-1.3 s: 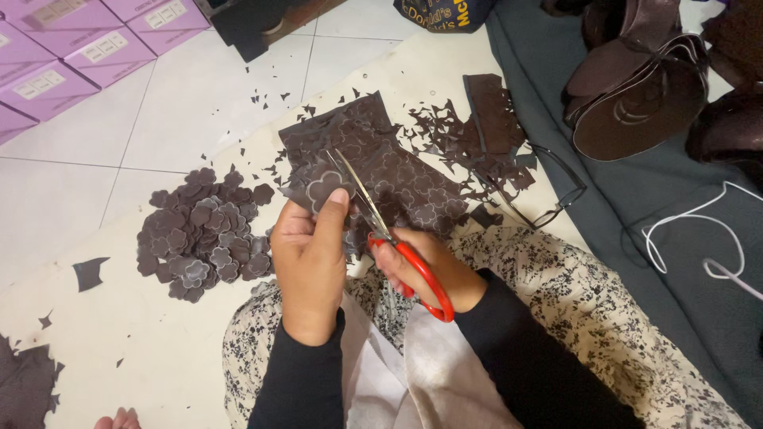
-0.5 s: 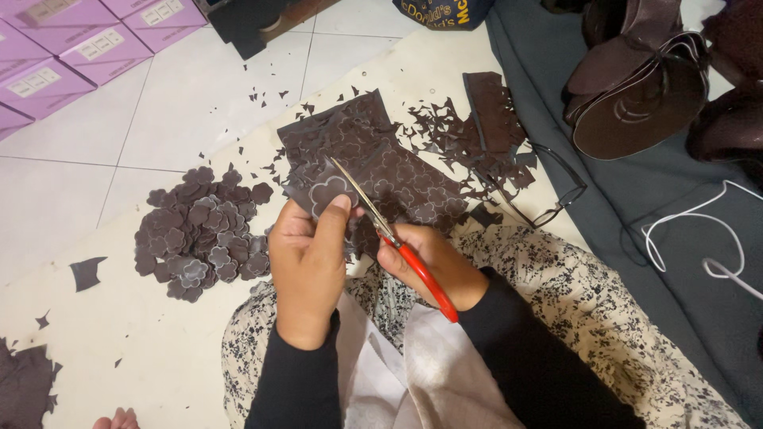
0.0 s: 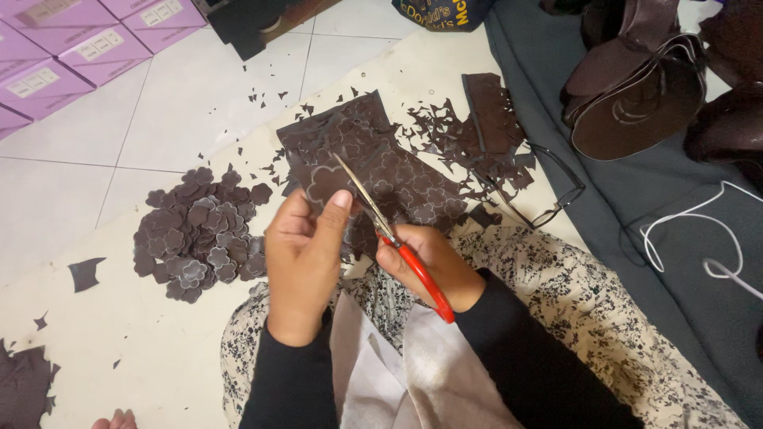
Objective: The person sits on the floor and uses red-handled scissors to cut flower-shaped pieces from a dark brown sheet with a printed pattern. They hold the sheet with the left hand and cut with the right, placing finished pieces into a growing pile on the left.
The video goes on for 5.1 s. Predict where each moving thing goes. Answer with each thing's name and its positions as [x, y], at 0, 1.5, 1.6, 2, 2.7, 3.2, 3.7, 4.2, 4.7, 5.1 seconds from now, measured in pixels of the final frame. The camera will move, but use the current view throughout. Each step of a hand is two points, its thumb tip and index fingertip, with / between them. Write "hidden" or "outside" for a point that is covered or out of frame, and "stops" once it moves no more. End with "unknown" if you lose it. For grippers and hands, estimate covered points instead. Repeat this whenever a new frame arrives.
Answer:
small brown flower cutout: [327, 186] [335, 192] [341, 196] [338, 192] [360, 196] [351, 192] [327, 191] [336, 189] [330, 190] [336, 196]
left hand: [341, 198]/[348, 191] [341, 206]/[351, 207] [347, 211]/[357, 211] [343, 205]/[351, 203] [362, 202]/[363, 201] [352, 199]/[353, 196] [323, 194]/[322, 190] [345, 197]/[338, 191] [338, 197]/[332, 191] [345, 202]/[337, 192]
right hand: [379, 254]/[386, 263] [378, 264]/[383, 264] [377, 266]/[386, 265] [376, 262]/[381, 263] [383, 245]/[370, 238] [378, 244]/[380, 255] [370, 248]/[388, 268] [374, 251]/[378, 258] [370, 248]/[396, 266] [373, 252]/[382, 257]

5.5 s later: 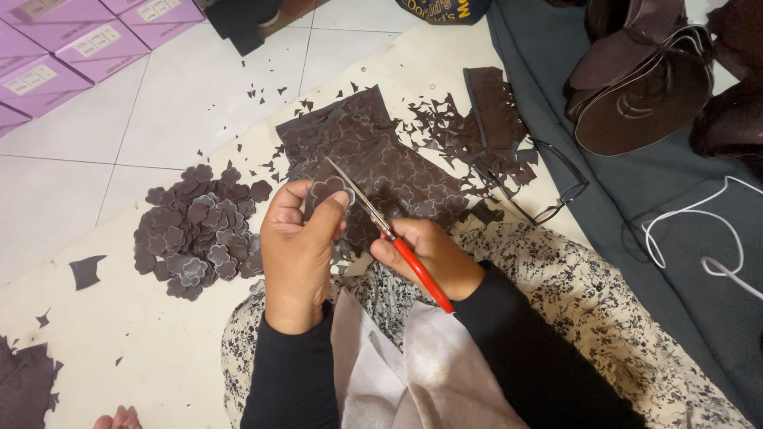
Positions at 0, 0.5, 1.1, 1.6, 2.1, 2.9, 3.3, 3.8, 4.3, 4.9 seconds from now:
small brown flower cutout: [333, 192] [343, 173] [340, 176] [335, 187] [334, 189] [323, 191] [314, 191] [329, 193] stops
left hand: [339, 195]/[329, 184] [346, 186]/[349, 200] [347, 189]/[349, 198] [344, 200]/[351, 206] [342, 202]/[348, 208] [331, 196]/[340, 193] [324, 194]/[331, 195] [328, 197]/[322, 197] [332, 201]/[322, 203] [330, 200]/[321, 205]
right hand: [374, 247]/[385, 261] [378, 233]/[389, 252] [378, 246]/[379, 253] [373, 257]/[377, 263] [375, 248]/[371, 261] [373, 259]/[371, 268] [370, 260]/[379, 270] [372, 253]/[377, 265] stops

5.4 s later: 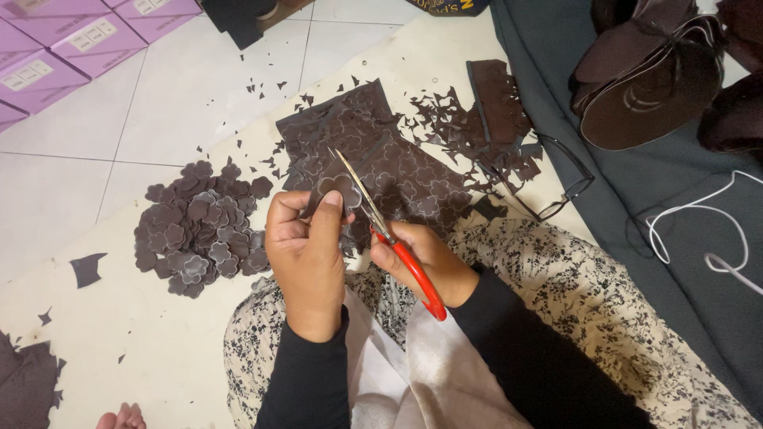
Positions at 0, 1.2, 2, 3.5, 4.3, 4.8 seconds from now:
left hand: [332, 197]/[323, 201] [335, 199]/[325, 201] [335, 198]/[328, 202] [341, 197]/[334, 200] [339, 197]/[334, 199] [337, 192]/[337, 191]
right hand: [373, 251]/[378, 258] [373, 250]/[379, 256] [369, 253]/[380, 255] [366, 253]/[370, 244] [363, 252]/[374, 249] [371, 249]/[372, 256]

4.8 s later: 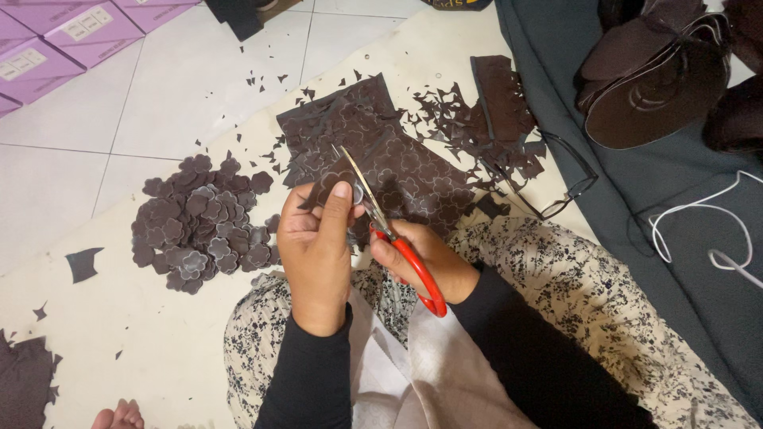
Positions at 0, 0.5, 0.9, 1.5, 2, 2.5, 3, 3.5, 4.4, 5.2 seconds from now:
left hand: [340, 189]/[340, 187] [352, 195]/[349, 202] [341, 195]/[336, 194] [335, 191]/[331, 187] [338, 190]/[337, 187] [338, 188]/[342, 190] [338, 193]/[341, 200] [340, 200]/[344, 206] [328, 202]/[332, 205] [341, 197]/[345, 200]
right hand: [374, 246]/[374, 253] [381, 239]/[380, 254] [379, 248]/[385, 258] [371, 250]/[350, 229] [371, 242]/[350, 236] [369, 243]/[375, 249] [373, 242]/[387, 243] [378, 251]/[388, 257] [378, 258]/[398, 265] [378, 251]/[393, 258]

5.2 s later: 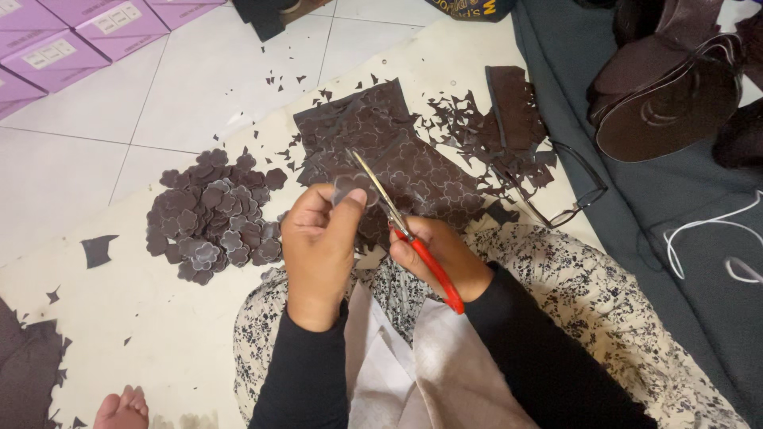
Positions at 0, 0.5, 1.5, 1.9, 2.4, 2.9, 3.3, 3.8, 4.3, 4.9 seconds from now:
red-handled scissors: [408, 234] [407, 232] [402, 235] [405, 231] [399, 239] [398, 236] [399, 238] [395, 244] [401, 237] [401, 233]
small brown flower cutout: [354, 191] [358, 190] [344, 188] [346, 188] [345, 188] [350, 184] [344, 186] [330, 189] [352, 194] [360, 191]
left hand: [357, 195]/[360, 198] [361, 195]/[366, 196] [343, 194]/[347, 193] [344, 193]/[348, 192] [346, 193]/[340, 186] [355, 191]/[342, 189] [348, 190]/[333, 181] [334, 195]/[313, 178] [356, 198]/[353, 194] [362, 193]/[364, 191]
right hand: [391, 249]/[403, 257] [386, 241]/[414, 255] [382, 246]/[400, 260] [386, 241]/[405, 258] [383, 256]/[388, 259] [383, 248]/[391, 260] [382, 249]/[396, 262] [379, 257]/[396, 271] [386, 252]/[397, 260] [383, 240]/[392, 255]

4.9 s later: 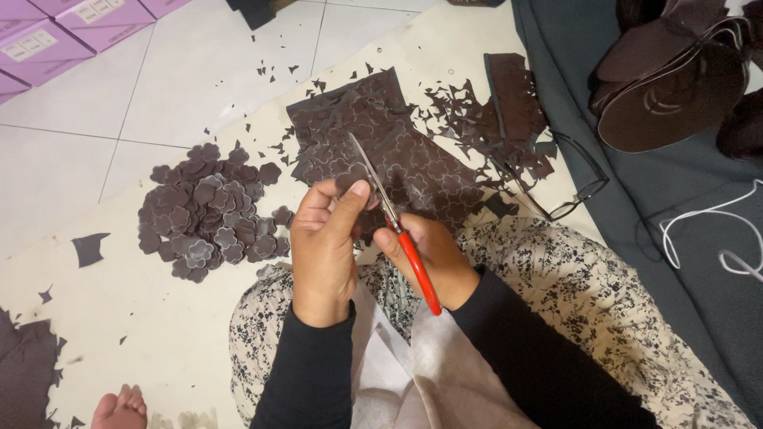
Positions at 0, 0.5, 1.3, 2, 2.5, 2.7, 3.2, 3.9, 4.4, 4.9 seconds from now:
red-handled scissors: [398, 229] [396, 230] [397, 231] [432, 201] [443, 215] [447, 215] [446, 201] [449, 194] [442, 199] [437, 204]
small brown flower cutout: [355, 186] [347, 189] [336, 190] [344, 192] [335, 197] [264, 183] hidden hidden hidden hidden
left hand: [358, 188]/[359, 186] [349, 188]/[354, 183] [341, 189]/[347, 182] [352, 187]/[358, 179] [351, 187]/[356, 179] [267, 172]/[252, 160] [374, 187]/[351, 161] [356, 189]/[340, 163] [401, 203]/[380, 186] [401, 193]/[375, 183]
right hand: [379, 236]/[389, 250] [379, 241]/[398, 255] [379, 244]/[387, 255] [414, 215]/[432, 231] [422, 228]/[455, 237] [424, 226]/[459, 237] [418, 214]/[449, 221] [420, 199]/[447, 217] [414, 204]/[440, 215] [410, 208]/[440, 222]

